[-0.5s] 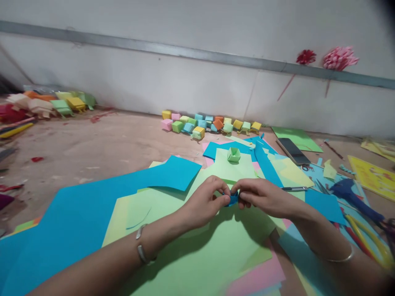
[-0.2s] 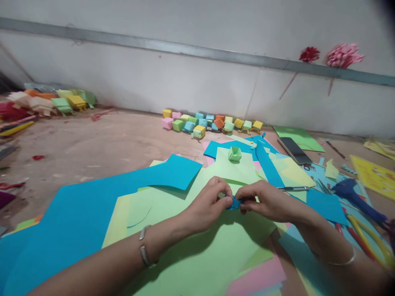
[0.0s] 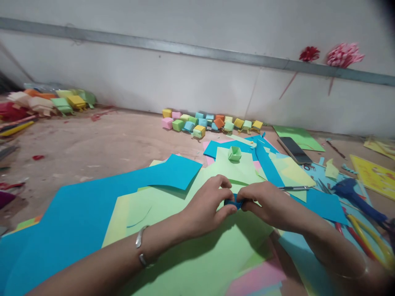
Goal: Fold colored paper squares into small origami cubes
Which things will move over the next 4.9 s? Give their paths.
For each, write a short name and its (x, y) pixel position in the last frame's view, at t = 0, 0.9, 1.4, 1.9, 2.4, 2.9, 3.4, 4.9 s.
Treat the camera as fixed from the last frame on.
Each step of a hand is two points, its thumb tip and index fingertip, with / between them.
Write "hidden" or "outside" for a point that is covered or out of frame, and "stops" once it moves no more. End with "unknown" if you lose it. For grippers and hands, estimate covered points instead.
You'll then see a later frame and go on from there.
small blue folded paper piece: (235, 201) (234, 211) (233, 207) (234, 206) (236, 206) (237, 209) (237, 209) (233, 191)
left hand: (231, 205)/(232, 208) (229, 211)/(230, 220) (227, 210)/(233, 214) (227, 211)/(229, 218) (228, 211)/(230, 219) (228, 212)/(231, 221) (226, 216)/(230, 222) (227, 202)/(227, 180)
right hand: (245, 204)/(239, 211) (244, 206)/(241, 214) (246, 203)/(241, 207) (243, 206)/(238, 216) (242, 213)/(239, 221) (250, 216)/(238, 223) (254, 217)/(234, 221) (245, 197)/(242, 204)

